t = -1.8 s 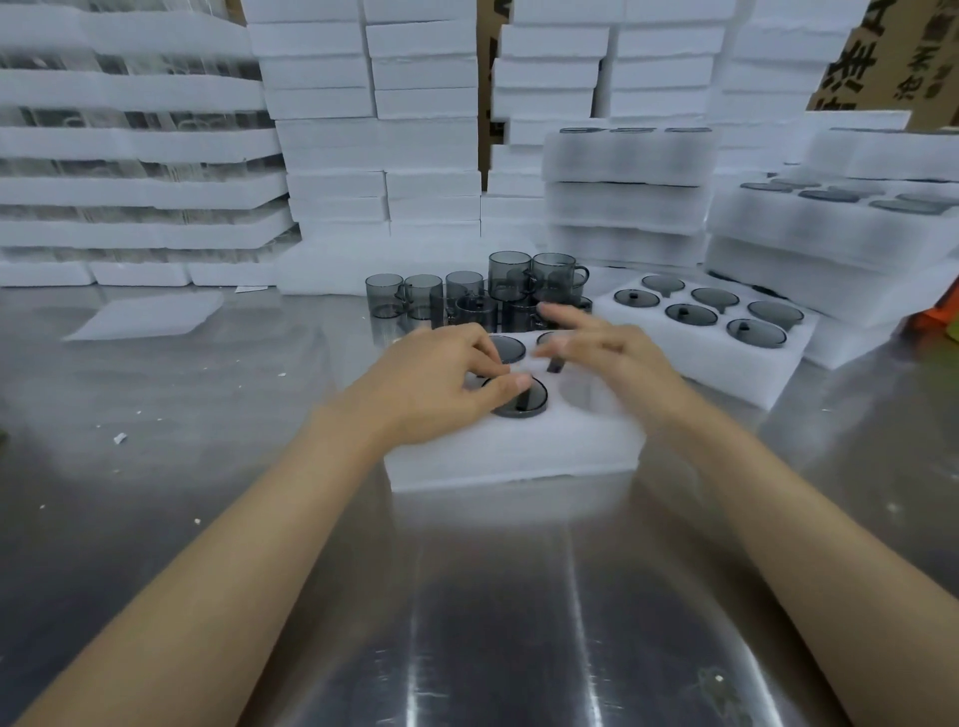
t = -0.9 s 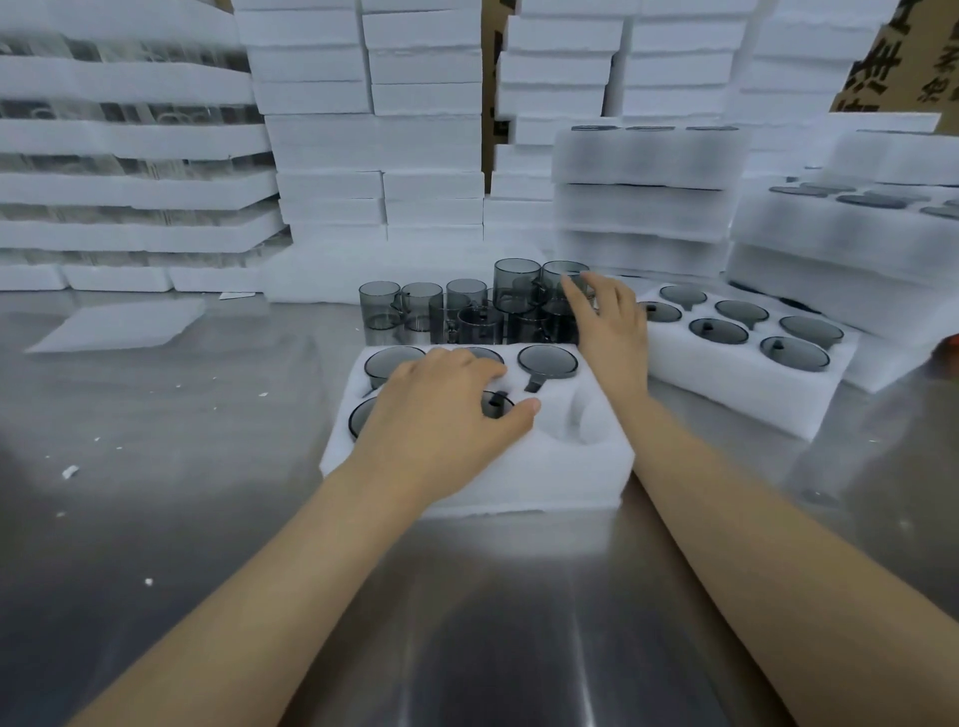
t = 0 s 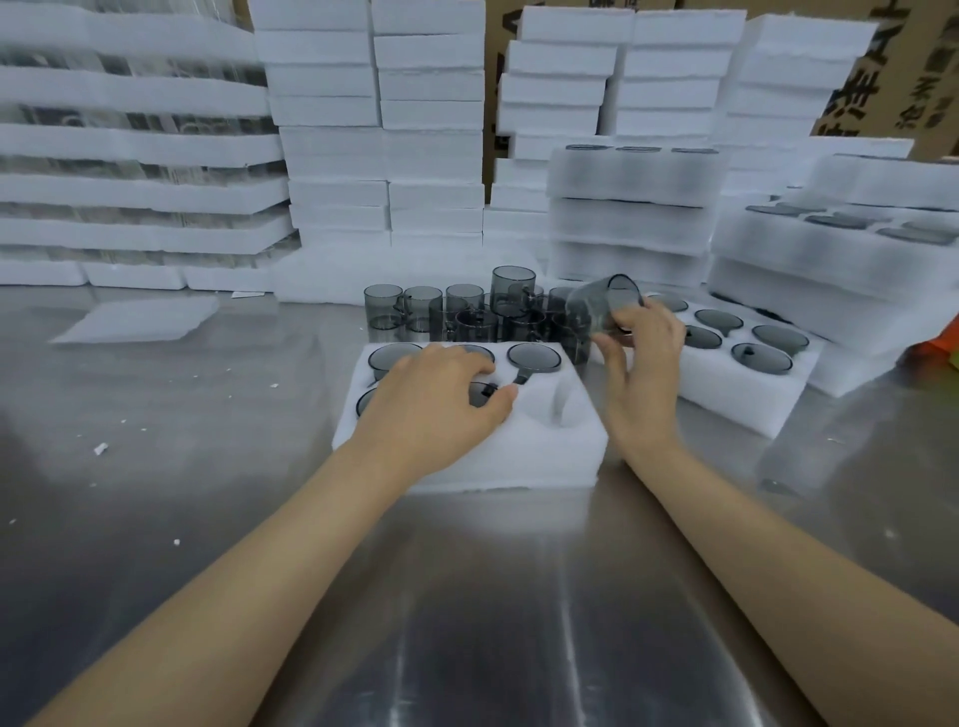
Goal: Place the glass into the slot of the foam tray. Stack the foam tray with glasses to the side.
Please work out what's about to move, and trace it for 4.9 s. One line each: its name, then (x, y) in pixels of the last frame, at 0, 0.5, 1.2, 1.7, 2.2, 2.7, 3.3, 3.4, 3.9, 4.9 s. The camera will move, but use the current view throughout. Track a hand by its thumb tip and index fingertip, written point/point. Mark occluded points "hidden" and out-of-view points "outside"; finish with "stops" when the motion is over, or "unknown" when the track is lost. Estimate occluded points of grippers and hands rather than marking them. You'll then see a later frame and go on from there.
white foam tray: (474, 421) (474, 421) (474, 421) (474, 421) (463, 418) (686, 267) (697, 308) stops
white foam tray: (375, 270) (375, 270) (375, 270) (375, 270) (375, 270) (375, 270) (375, 270) (375, 270) (378, 268) (359, 258)
smoky glass mug: (604, 304) (564, 352) (554, 391) (548, 406) (762, 299) stops
left hand: (513, 382)/(488, 383) (514, 382)/(513, 331) (520, 386)/(548, 340) (505, 390)/(525, 388) (357, 298)/(401, 296) (330, 367)/(362, 364) (367, 386)/(382, 388) (368, 379)/(376, 374) (337, 314)/(318, 265) (400, 341)/(393, 319)
right hand: (605, 334)/(608, 323) (557, 361)/(583, 365) (517, 409)/(531, 370) (520, 452)/(513, 353) (530, 476)/(530, 414) (705, 316)/(754, 297) (667, 362)/(705, 279) (572, 395)/(576, 306) (506, 406)/(489, 337) (525, 361)/(512, 324)

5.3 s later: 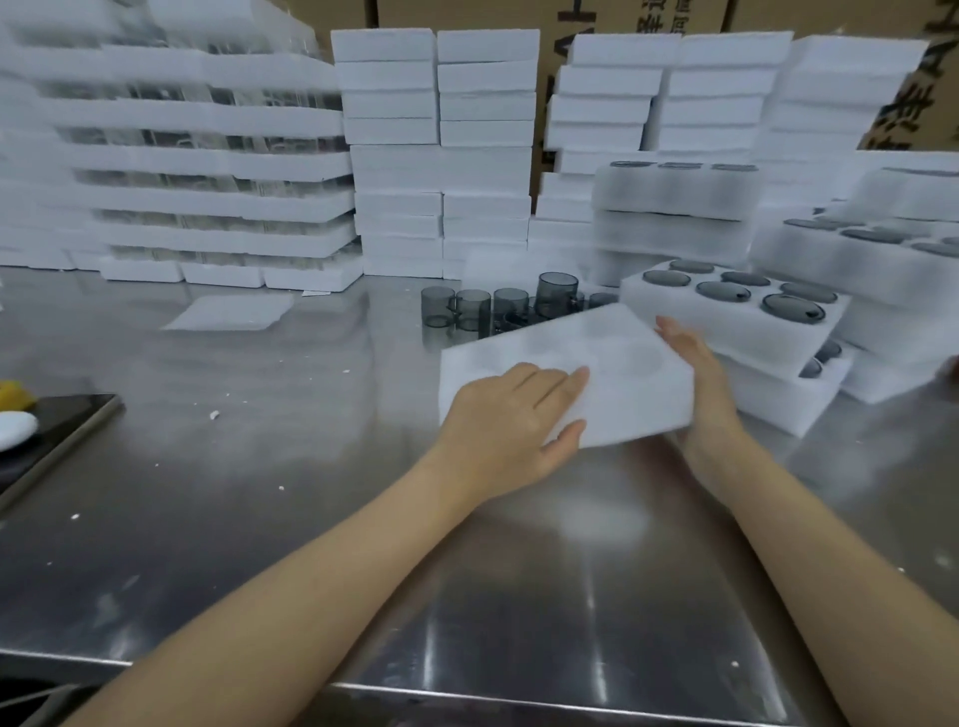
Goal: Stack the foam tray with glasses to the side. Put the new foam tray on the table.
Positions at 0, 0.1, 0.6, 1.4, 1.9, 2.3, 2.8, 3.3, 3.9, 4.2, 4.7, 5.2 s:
white foam tray: (572, 384) (562, 386) (514, 410) (498, 422) (513, 412) (590, 415) (592, 417) (590, 418) (594, 417) (596, 414) (513, 433) (521, 429)
smoky glass mug: (557, 294) (557, 294) (557, 294) (556, 295) (586, 275) (530, 331) (520, 348) (519, 351) (521, 363) (477, 362) stops
left hand: (576, 411)/(574, 369) (564, 397)/(566, 362) (425, 348)/(439, 344) (418, 367)/(447, 341) (431, 359)/(455, 344) (480, 340)/(512, 344) (490, 324)/(512, 343) (490, 321)/(509, 348) (502, 366)/(531, 345) (517, 367)/(514, 338) (447, 367)/(470, 330) (453, 367)/(479, 331)
right hand: (656, 327)/(644, 322) (643, 343)/(623, 341) (629, 354)/(608, 362) (571, 318)/(565, 290) (617, 246)/(619, 227) (557, 333)/(538, 321) (538, 338)/(536, 325) (517, 353)/(534, 335) (525, 368)/(538, 383) (643, 319)/(631, 325) (619, 364)/(616, 337) (596, 351)/(615, 347)

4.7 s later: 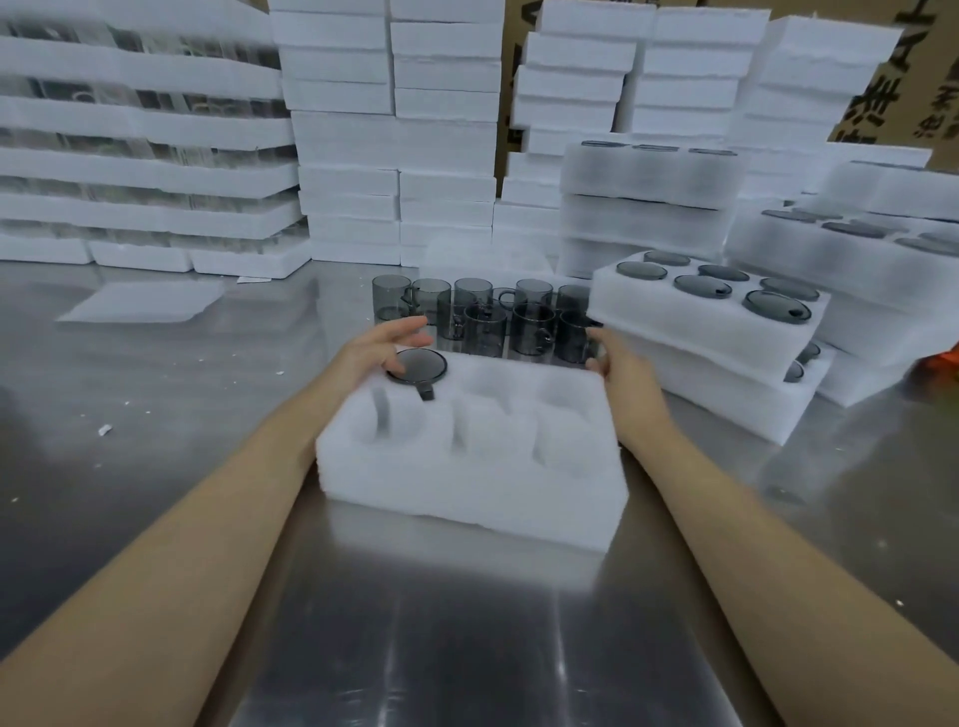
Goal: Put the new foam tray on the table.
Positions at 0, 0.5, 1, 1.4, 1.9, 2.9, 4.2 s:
white foam tray: (474, 445) (483, 444) (493, 433) (513, 424) (509, 426) stops
smoky glass mug: (577, 339) (579, 340) (605, 323) (562, 284) (545, 314) (530, 325) (500, 368)
left hand: (399, 368)/(426, 325) (404, 370)/(436, 327) (398, 364)/(421, 329) (407, 367)/(435, 344) (415, 361)/(435, 335) (410, 364)/(435, 334) (415, 369)/(440, 340)
right hand: (592, 365)/(588, 334) (566, 350)/(588, 344) (601, 340)/(633, 354) (572, 308)/(575, 316) (533, 335)/(575, 302) (520, 347)/(530, 297) (469, 385)/(470, 351)

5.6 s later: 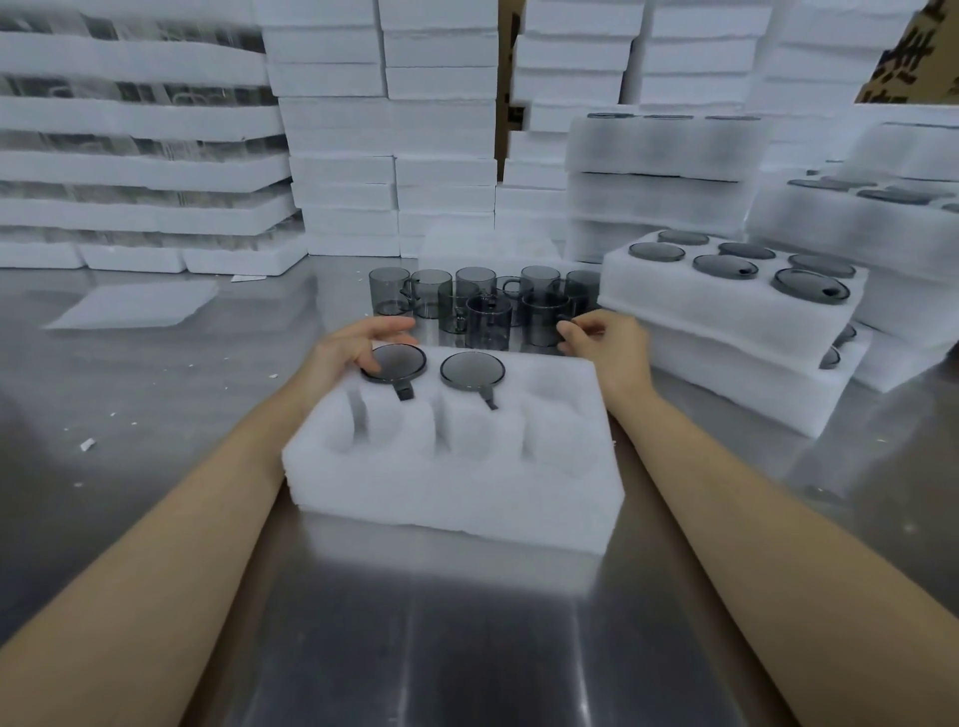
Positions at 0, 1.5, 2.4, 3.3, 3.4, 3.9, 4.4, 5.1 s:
white foam tray: (456, 444) (504, 418) (502, 416) (502, 417) (503, 415) (504, 416) (434, 438) (444, 439)
smoky glass mug: (545, 321) (573, 318) (567, 333) (567, 355) (548, 365) stops
left hand: (375, 362)/(411, 330) (388, 366)/(418, 332) (387, 367)/(418, 333) (393, 365)/(421, 335) (391, 364)/(419, 336) (386, 370)/(425, 335) (344, 364)/(384, 327) (353, 361)/(391, 318)
right hand: (565, 326)/(564, 336) (610, 317)/(616, 328) (593, 327)/(613, 339) (589, 339)/(584, 325) (577, 349)/(564, 308) (601, 337)/(590, 304) (556, 356)/(546, 315) (558, 327)/(555, 321)

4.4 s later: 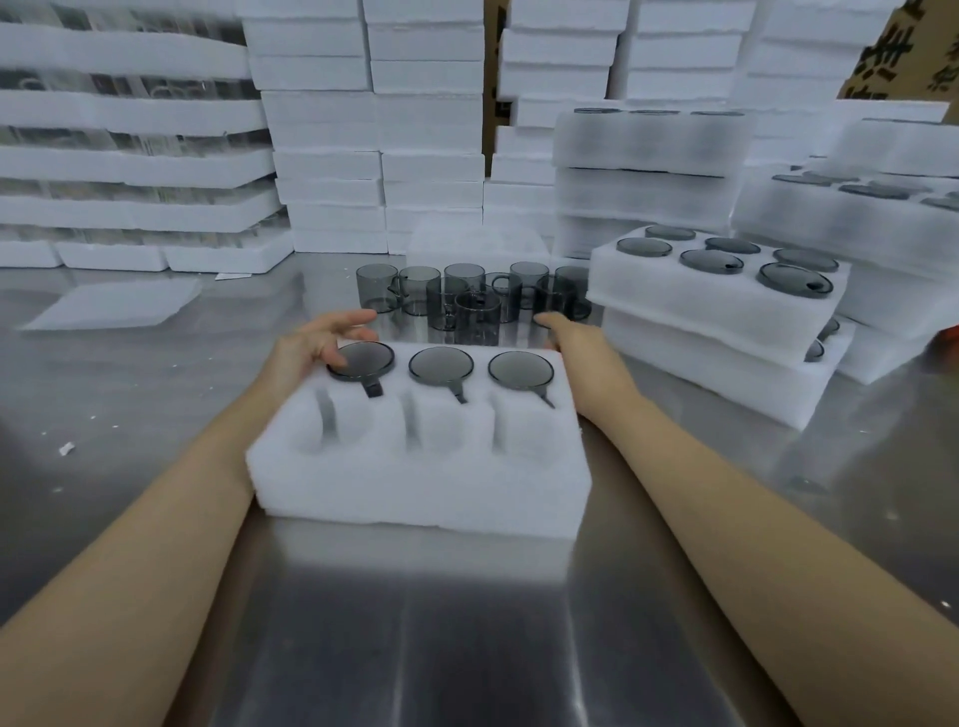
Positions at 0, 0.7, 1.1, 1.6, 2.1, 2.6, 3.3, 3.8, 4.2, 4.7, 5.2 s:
white foam tray: (424, 436) (435, 437) (445, 425) (489, 413) (486, 412) (484, 412) (487, 413) (484, 412) (484, 411) (486, 412) (469, 424)
smoky glass mug: (550, 306) (542, 303) (582, 306) (628, 289) (600, 295) (565, 321) (626, 299) (575, 368) (572, 378) (570, 382) (556, 416)
left hand: (331, 362)/(372, 324) (341, 360)/(379, 315) (345, 360)/(376, 313) (369, 364)/(393, 326) (369, 362)/(397, 326) (370, 364)/(396, 326) (370, 363)/(397, 326) (370, 364)/(397, 327) (370, 364)/(399, 328) (370, 361)/(400, 329) (361, 362)/(400, 336)
right hand: (547, 352)/(536, 311) (547, 322)/(545, 317) (592, 329)/(605, 332) (603, 326)/(645, 317) (574, 331)/(606, 320) (544, 360)/(581, 277) (669, 251)/(628, 281) (554, 354)/(549, 343) (562, 373)/(527, 335) (556, 398)/(527, 354) (568, 367)/(569, 376)

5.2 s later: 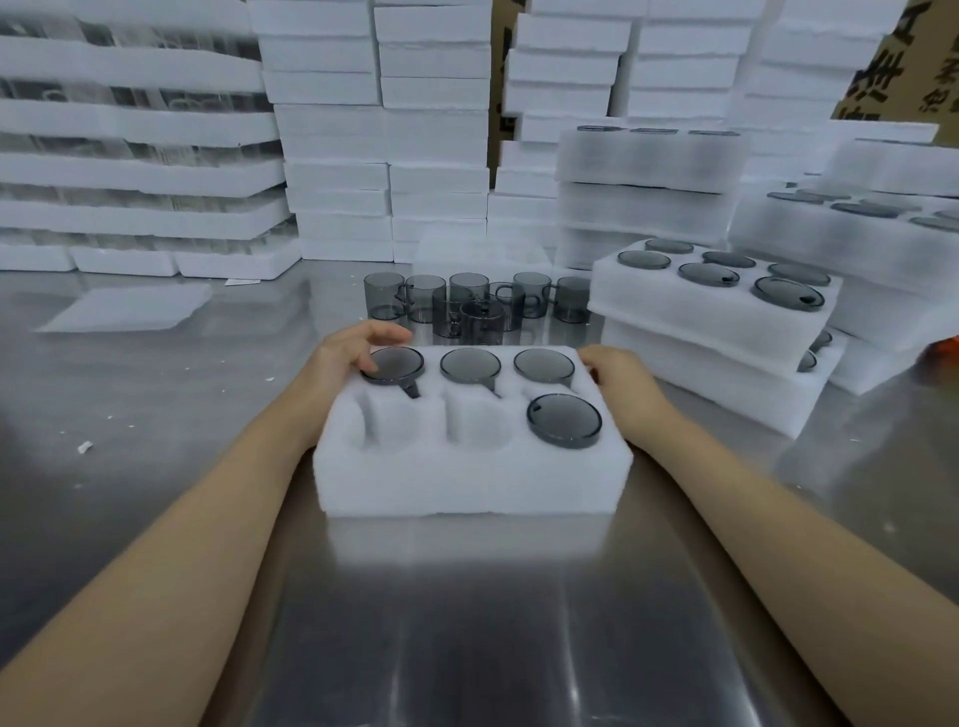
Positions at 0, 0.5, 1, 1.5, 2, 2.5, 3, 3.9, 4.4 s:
white foam tray: (474, 429) (465, 431) (466, 432) (460, 430) (522, 423) (510, 419) (505, 420) (510, 416) (511, 414)
smoky glass mug: (571, 298) (569, 295) (564, 300) (571, 322) (690, 272) (561, 309) (525, 380) (525, 397) (518, 403)
left hand: (371, 367)/(409, 342) (366, 365)/(406, 339) (370, 360)/(408, 338) (370, 355)/(405, 336) (408, 360)/(423, 345) (410, 343)/(400, 323) (412, 351)/(420, 335) stops
right hand: (570, 374)/(571, 383) (545, 330)/(555, 288) (559, 326)/(550, 299) (576, 336)/(571, 331) (683, 298)/(684, 289) (597, 316)/(589, 292) (547, 378)/(511, 352) (527, 410)/(513, 415) (491, 444)/(474, 371)

